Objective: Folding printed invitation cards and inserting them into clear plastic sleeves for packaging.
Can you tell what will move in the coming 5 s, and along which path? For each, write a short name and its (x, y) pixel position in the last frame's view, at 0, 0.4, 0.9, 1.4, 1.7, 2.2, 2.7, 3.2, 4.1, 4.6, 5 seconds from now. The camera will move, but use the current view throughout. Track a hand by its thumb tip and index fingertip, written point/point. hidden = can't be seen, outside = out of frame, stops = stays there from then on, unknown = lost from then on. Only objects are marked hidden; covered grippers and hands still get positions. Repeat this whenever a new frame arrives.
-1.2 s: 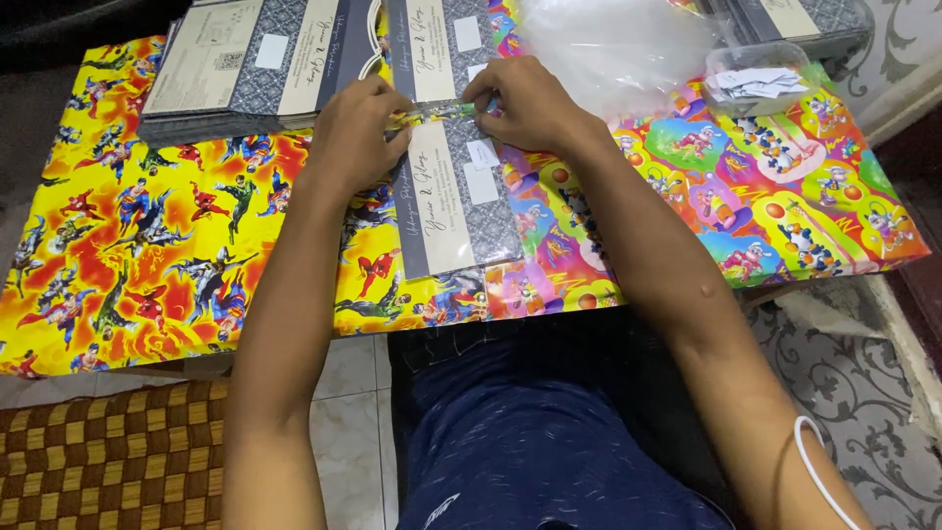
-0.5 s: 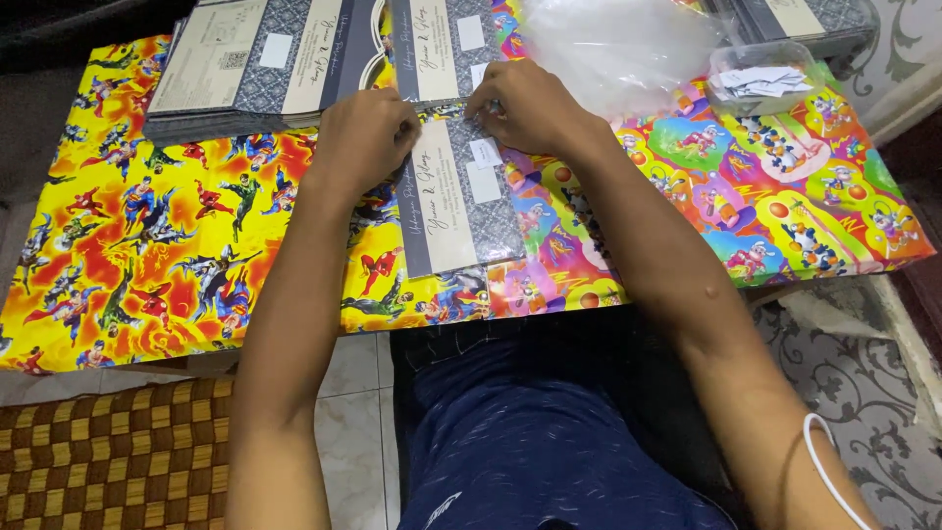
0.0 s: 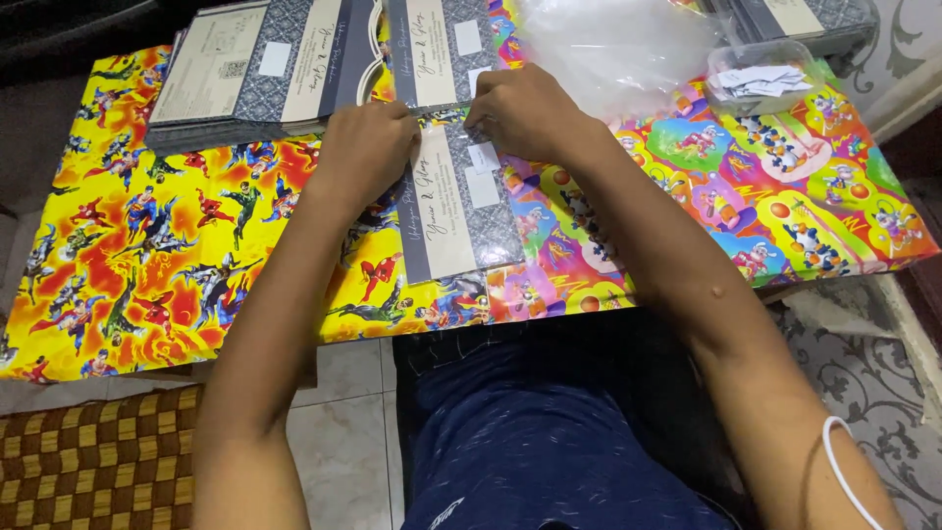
left hand: (410, 134)/(409, 139) (402, 151)/(409, 143) (378, 180)/(407, 153) (378, 180)/(404, 160) (376, 179)/(401, 156) (384, 165)/(395, 154) (400, 139)/(388, 150) (407, 139)/(401, 128) (407, 146)/(402, 128) (407, 148)/(400, 131) (401, 152)/(398, 139)
right hand: (481, 124)/(464, 125) (488, 130)/(465, 125) (504, 153)/(475, 133) (413, 120)/(430, 114) (386, 140)/(408, 126) (391, 143)/(411, 124) (402, 144)/(430, 128) (408, 145)/(437, 127) (457, 136)/(489, 115) (491, 129)/(522, 105) (490, 126)/(518, 105)

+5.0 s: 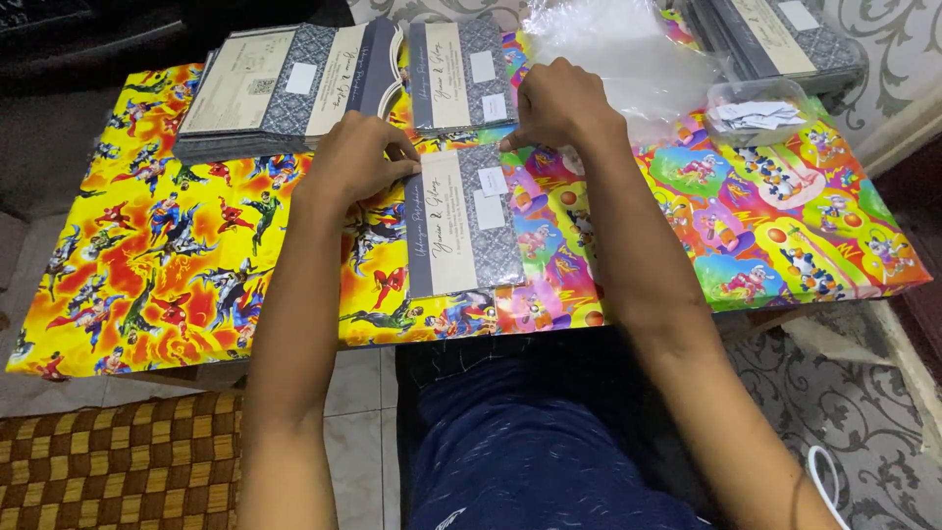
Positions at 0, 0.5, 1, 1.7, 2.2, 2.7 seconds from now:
left hand: (418, 168)/(415, 156) (410, 169)/(408, 139) (411, 170)/(405, 128) (411, 170)/(405, 133) stops
right hand: (502, 147)/(529, 129) (420, 145)/(462, 133) (409, 158)/(437, 133) (438, 156)/(470, 138) (459, 152)/(490, 136) (488, 155)/(511, 137)

